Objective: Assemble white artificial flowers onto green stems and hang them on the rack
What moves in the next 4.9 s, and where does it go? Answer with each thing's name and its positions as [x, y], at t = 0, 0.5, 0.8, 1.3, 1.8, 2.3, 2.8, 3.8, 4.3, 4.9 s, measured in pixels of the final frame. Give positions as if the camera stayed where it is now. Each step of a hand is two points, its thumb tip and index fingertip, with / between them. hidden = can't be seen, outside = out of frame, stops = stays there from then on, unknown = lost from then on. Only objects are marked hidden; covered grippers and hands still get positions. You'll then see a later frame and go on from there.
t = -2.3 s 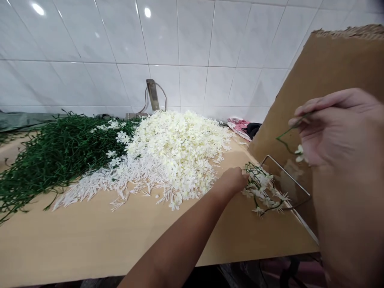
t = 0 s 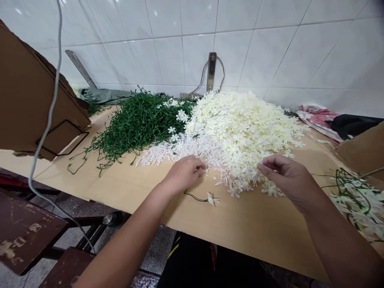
green stem with one white blossom: [196, 198] [196, 198] [196, 198] [196, 198] [196, 198] [196, 198] [196, 198] [196, 196] [218, 189] [205, 193]
white flower petal piece: hidden hidden [238, 178] [222, 156] [226, 163] [226, 163] [227, 165] [231, 167] [231, 168] [226, 169]
white plastic stamen: [262, 164] [250, 157] [248, 161] [236, 163] [232, 164] [231, 165] [231, 165] [236, 167] [237, 167] [233, 170]
left hand: [202, 171]/[206, 171] [225, 180]/[226, 177] [234, 184]/[236, 184] [221, 157]/[220, 157] [227, 162]/[225, 162] [229, 163]/[226, 162] [231, 164]/[226, 164] [198, 178]/[196, 179] [224, 171]/[225, 173] [223, 172]/[222, 177]
right hand: [256, 166]/[260, 168] [244, 159]/[245, 158] [244, 162]/[246, 161] [234, 164]/[234, 165] [232, 166]/[231, 166] [231, 166]/[229, 167] [231, 166]/[231, 166] [229, 169]/[232, 169] [232, 168]/[234, 169] [228, 172]/[231, 174]

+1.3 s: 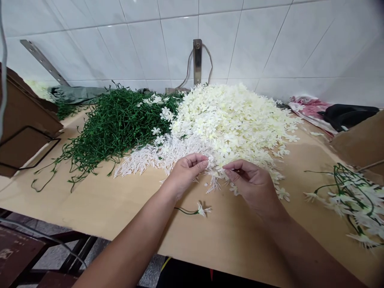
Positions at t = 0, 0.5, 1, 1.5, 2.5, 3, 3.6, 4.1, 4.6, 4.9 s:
green stem with one white blossom: [187, 212] [187, 212] [187, 212] [187, 212] [183, 212] [207, 206] [192, 210] stops
white flower petal piece: [211, 162] [217, 169] [216, 169] [217, 172] [222, 175] [222, 177] [217, 177] [219, 179] [215, 183] [217, 184]
white plastic stamen: [227, 169] [223, 170] [222, 171] [222, 172] [228, 175] [229, 176] [224, 178] [225, 178] [223, 183] [223, 184]
left hand: [211, 163]/[209, 162] [218, 169]/[216, 167] [220, 169]/[217, 168] [221, 171]/[217, 170] [187, 187]/[184, 189] [214, 180]/[216, 181] [214, 180]/[213, 186] [215, 178]/[215, 185] [215, 180]/[211, 186] [216, 183]/[210, 188]
right hand: [225, 171]/[225, 171] [224, 172]/[222, 173] [223, 173]/[220, 175] [222, 173]/[222, 173] [219, 178]/[223, 177] [222, 177]/[225, 177] [219, 181]/[223, 183] [219, 181]/[222, 182] [215, 185]/[222, 187] [214, 187]/[221, 190]

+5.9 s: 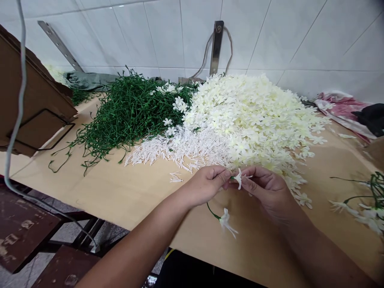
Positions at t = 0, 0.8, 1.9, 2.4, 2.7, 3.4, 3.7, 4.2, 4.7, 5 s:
green stem with one white blossom: [209, 206] [212, 206] [214, 210] [212, 207] [213, 206] [213, 204] [215, 207] [215, 205] [217, 205] [218, 206]
white flower petal piece: [238, 178] [236, 183] [235, 190] [237, 185] [237, 184] [238, 183] [237, 185] [236, 185] stops
white plastic stamen: [245, 178] [244, 184] [243, 187] [243, 184] [241, 183] [242, 181] [242, 184] [243, 183] [239, 184] [238, 184]
left hand: [233, 173]/[228, 188] [238, 177]/[226, 188] [239, 186]/[228, 197] [239, 177]/[226, 190] [241, 177]/[227, 190] [242, 175]/[226, 187] [239, 178]/[226, 189] stops
right hand: [240, 178]/[241, 179] [235, 184]/[243, 189] [233, 191]/[240, 194] [238, 185]/[237, 186] [236, 185]/[240, 188] [238, 186]/[239, 184] [238, 188]/[239, 187] [237, 186]/[234, 184] [235, 187]/[234, 188] [233, 185]/[236, 186]

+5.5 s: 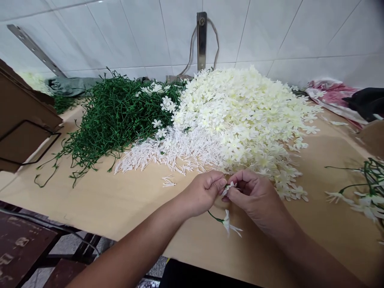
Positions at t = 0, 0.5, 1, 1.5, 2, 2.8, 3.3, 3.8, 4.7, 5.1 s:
green stem with one white blossom: [211, 213] [210, 215] [210, 209] [211, 203] [211, 201] [212, 204] [213, 204] [213, 204] [214, 207] [212, 207]
white flower petal piece: [228, 189] [228, 189] [230, 179] [231, 176] [227, 177] [227, 180] [227, 179] [226, 179] [236, 177] [236, 181]
white plastic stamen: [235, 186] [233, 186] [234, 176] [237, 177] [229, 178] [229, 182] [229, 181] [228, 181] [243, 177] [244, 180]
left hand: [229, 180]/[217, 193] [231, 182]/[220, 196] [226, 179]/[225, 189] [234, 181]/[227, 179] [228, 177]/[227, 179] [227, 180]/[224, 182] [226, 180]/[224, 182] [227, 180]/[224, 182] [226, 176]/[226, 190] [226, 176]/[222, 191]
right hand: [224, 189]/[228, 188] [224, 191]/[230, 188] [229, 179]/[231, 179] [228, 180]/[229, 177] [234, 178]/[229, 177] [225, 188]/[227, 183] [227, 185]/[227, 182] [227, 186]/[227, 182] [232, 179]/[234, 186] [235, 182]/[240, 186]

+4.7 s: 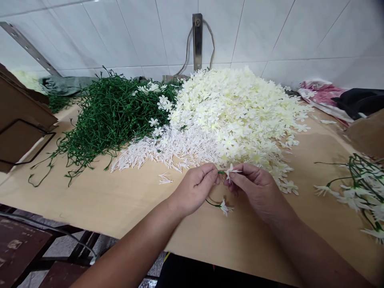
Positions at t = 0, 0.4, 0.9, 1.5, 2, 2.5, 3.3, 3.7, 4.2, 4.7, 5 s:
green stem with one white blossom: [208, 201] [206, 201] [205, 204] [205, 204] [205, 205] [202, 208] [202, 211] [207, 207] outside hidden hidden
white flower petal piece: [230, 172] [229, 175] [230, 178] [235, 178] [228, 183] [228, 186] [227, 191] [235, 188] hidden hidden hidden
white plastic stamen: [236, 171] [237, 174] [236, 175] [241, 177] [235, 180] [234, 183] [231, 188] [241, 184] hidden hidden hidden
bare green stem: hidden hidden hidden hidden hidden hidden hidden hidden hidden [245, 111] [257, 98]
left hand: [220, 171]/[220, 185] [220, 171]/[216, 186] [225, 174]/[213, 189] [225, 172]/[210, 187] [227, 175]/[214, 188] [231, 179]/[223, 194] [227, 189]/[228, 206] [224, 174]/[220, 193] [228, 169]/[226, 189] [237, 188]/[235, 203] [245, 200]/[236, 206]
right hand: [226, 174]/[228, 181] [228, 176]/[233, 181] [229, 178]/[235, 183] [234, 178]/[240, 184] [228, 183]/[232, 183] [227, 187]/[233, 186] [226, 192]/[233, 192] [236, 189]/[244, 189] outside/[377, 144] [249, 116]/[242, 116] [259, 97]/[258, 106]

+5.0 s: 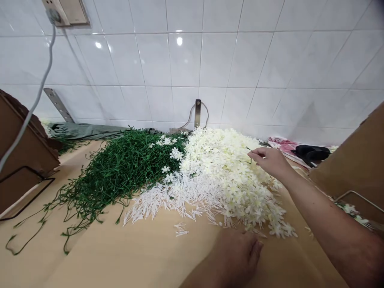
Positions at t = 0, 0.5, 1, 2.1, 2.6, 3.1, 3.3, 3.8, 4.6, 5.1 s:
bare green stem: [250, 158] [280, 189] [252, 248] [188, 229] stops
white flower petal piece: hidden hidden hidden hidden [223, 201] [228, 209] [228, 207] [230, 211] [235, 215] [235, 218]
white plastic stamen: hidden hidden hidden [250, 196] [263, 205] [242, 207] [239, 207] [235, 210] [241, 212] [241, 216]
left hand: [261, 247]/[254, 255] [262, 236]/[259, 237] [230, 230]/[222, 232] [217, 205]/[217, 202] [226, 204]/[224, 206] [224, 206]/[223, 208] [223, 205]/[224, 208] [228, 209]/[226, 207] [231, 216]/[230, 214] [237, 219]/[234, 219]
right hand: [249, 156]/[249, 161] [271, 179]/[271, 186] [252, 237]/[246, 237] [248, 202]/[248, 201] [263, 210]/[260, 213] [240, 210]/[240, 211] [237, 210]/[238, 212] [233, 210]/[234, 213] [238, 215]/[240, 216] [239, 219]/[242, 220]

